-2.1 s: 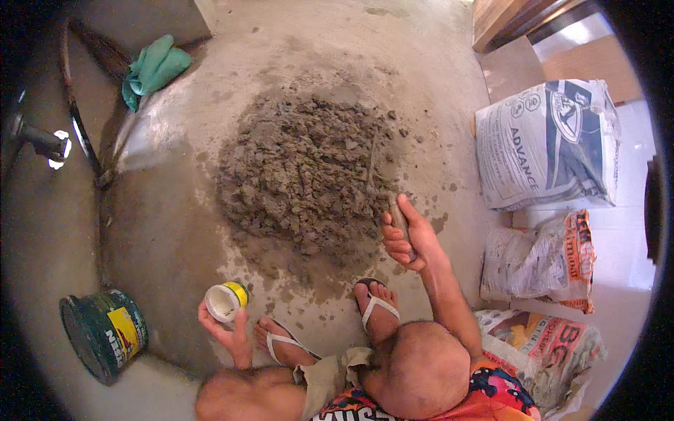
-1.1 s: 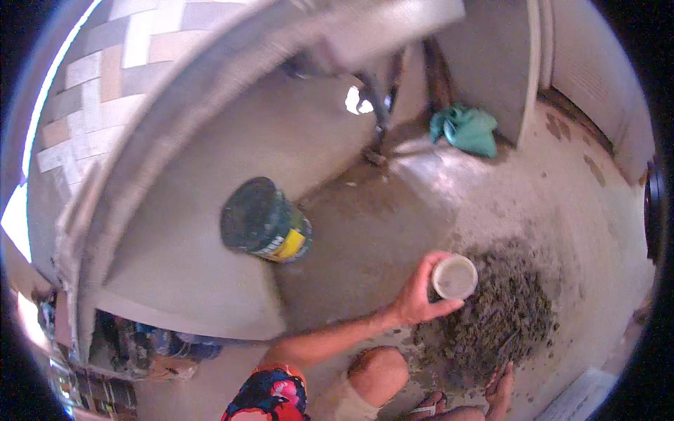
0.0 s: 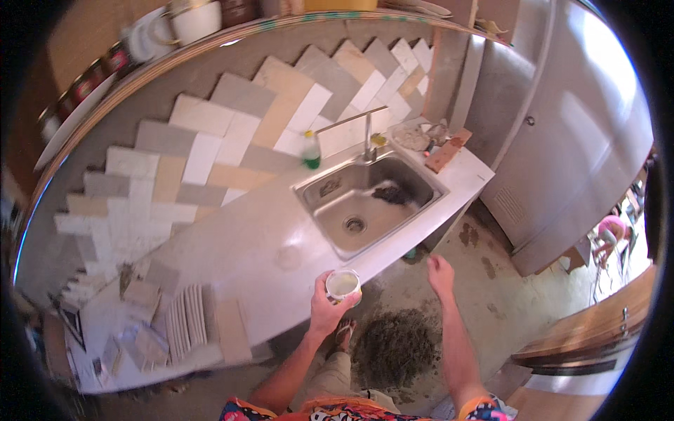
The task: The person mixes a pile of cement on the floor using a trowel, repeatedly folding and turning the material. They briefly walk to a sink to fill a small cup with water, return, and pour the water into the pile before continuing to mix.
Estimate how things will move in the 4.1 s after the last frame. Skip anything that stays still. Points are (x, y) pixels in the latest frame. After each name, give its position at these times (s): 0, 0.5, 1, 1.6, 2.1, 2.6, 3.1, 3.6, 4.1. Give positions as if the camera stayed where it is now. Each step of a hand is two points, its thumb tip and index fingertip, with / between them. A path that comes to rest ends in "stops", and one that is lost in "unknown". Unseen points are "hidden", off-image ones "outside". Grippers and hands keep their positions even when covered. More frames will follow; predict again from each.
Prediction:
small white plastic cup with yellow label: (342, 285) (371, 202) (361, 197) (369, 200) (373, 201) (373, 204) (371, 198) (401, 225) (423, 344)
metal faucet handle: (374, 154) (390, 151) (377, 166) (387, 148) (382, 155) stops
left hand: (356, 294)/(335, 274) (381, 210)/(365, 193) (370, 205)/(355, 190) (378, 209)/(366, 191) (381, 210)/(371, 191) (380, 213)/(369, 195) (379, 207)/(369, 189) (405, 242)/(400, 208) (421, 358)/(427, 333)
right hand: (429, 260)/(432, 256) (380, 156)/(393, 148) (368, 176)/(372, 169) (383, 166)/(391, 153) (377, 166)/(376, 158) (376, 164)/(375, 158) (383, 151)/(385, 149) (428, 240)/(415, 244) (434, 338)/(425, 342)

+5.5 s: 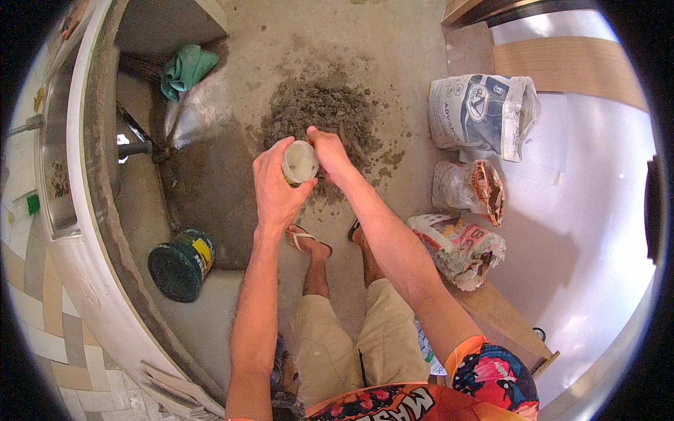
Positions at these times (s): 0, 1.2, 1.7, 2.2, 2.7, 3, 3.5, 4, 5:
small white plastic cup with yellow label: (299, 163) (234, 140) (241, 155) (290, 128) (300, 116) (301, 119) (257, 148) (237, 166) (253, 154)
left hand: (311, 182)/(290, 140) (247, 159)/(224, 115) (257, 175)/(230, 131) (303, 150)/(285, 100) (318, 137)/(292, 88) (317, 141)/(293, 93) (268, 170)/(253, 123) (254, 185)/(226, 145) (260, 163)/(245, 145)
right hand: (311, 126)/(305, 146) (245, 108)/(240, 122) (275, 145)/(281, 155) (301, 93)/(303, 114) (336, 101)/(335, 112) (347, 104)/(349, 115) (262, 123)/(257, 135) (305, 143)/(299, 120) (364, 147)/(375, 150)

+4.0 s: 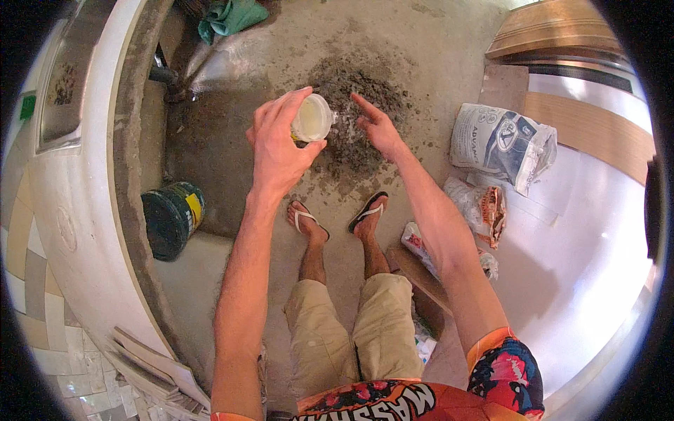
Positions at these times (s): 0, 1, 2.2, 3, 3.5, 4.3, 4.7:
small white plastic cup with yellow label: (311, 118) (285, 119) (290, 138) (300, 129) (304, 90) (313, 82) (304, 78)
cement-coated metal trowel: hidden (378, 129) (355, 94) (350, 88) (358, 60) (356, 68) (345, 84)
left hand: (319, 144)/(309, 91) (289, 130)/(281, 106) (300, 145)/(281, 127) (309, 136)/(293, 116) (312, 100)/(300, 77) (313, 92)/(312, 70) (312, 88)/(301, 65)
right hand: (356, 122)/(355, 98) (394, 144)/(402, 149) (363, 108)/(370, 107) (360, 100)/(366, 100) (366, 75)/(373, 76) (367, 89)/(369, 79) (363, 96)/(364, 92)

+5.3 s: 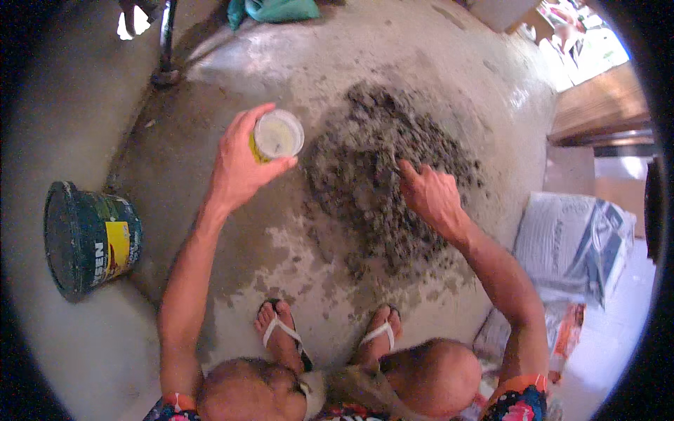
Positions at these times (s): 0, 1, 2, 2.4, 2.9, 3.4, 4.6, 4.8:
small white plastic cup with yellow label: (276, 137) (270, 143) (292, 148) (293, 150) (270, 156) (269, 157) (243, 175) (255, 172)
cement-coated metal trowel: (381, 166) (401, 161) (435, 139) (391, 118) (380, 113) (332, 117) (369, 153) (363, 184)
left hand: (289, 165)/(273, 114) (284, 165)/(265, 112) (307, 173)/(287, 111) (307, 176)/(287, 117) (285, 178)/(260, 123) (286, 181)/(261, 124) (259, 197)/(233, 146) (270, 194)/(247, 141)
right hand: (408, 184)/(404, 164) (428, 183)/(425, 165) (458, 166)/(457, 160) (427, 151)/(420, 136) (426, 157)/(412, 133) (377, 131)/(376, 130) (415, 197)/(417, 174) (377, 211)/(380, 200)

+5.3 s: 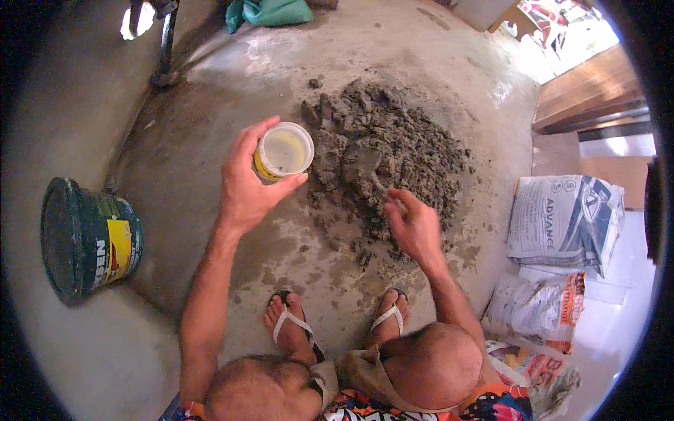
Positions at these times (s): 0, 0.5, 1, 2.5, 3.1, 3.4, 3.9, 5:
small white plastic cup with yellow label: (283, 152) (278, 155) (284, 151) (344, 75) (368, 58) (351, 113) (308, 123) (222, 212)
cement-coated metal trowel: (369, 171) (343, 168) (341, 157) (367, 144) (398, 111) (378, 144) (406, 163) (426, 204)
left hand: (300, 174)/(277, 121) (295, 179)/(272, 126) (299, 175)/(275, 122) (341, 94)/(364, 52) (363, 71)/(392, 39) (338, 121)/(377, 96) (315, 146)/(303, 99) (298, 313)/(287, 293)
right hand: (390, 205)/(394, 193) (379, 204)/(374, 184) (384, 176)/(378, 164) (386, 164)/(382, 164) (406, 134)/(404, 134) (399, 169)/(393, 167) (432, 204)/(444, 188) (435, 213)/(429, 234)

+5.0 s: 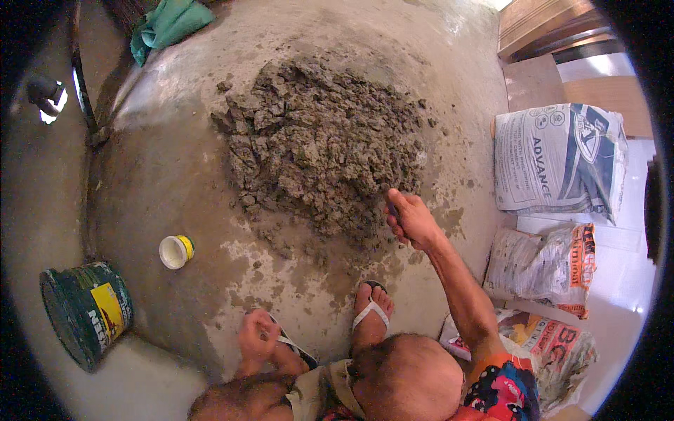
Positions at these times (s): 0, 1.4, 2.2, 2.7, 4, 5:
cement-coated metal trowel: (377, 181) (376, 170) (389, 175) (369, 165) (374, 199) (435, 122)
left hand: (276, 327)/(259, 310) (291, 326)/(280, 317) stops
right hand: (390, 190)/(390, 214) (391, 211)/(404, 219) (400, 210)/(414, 222) (392, 175)/(390, 198) (361, 222)/(372, 232) (418, 181)/(427, 178)

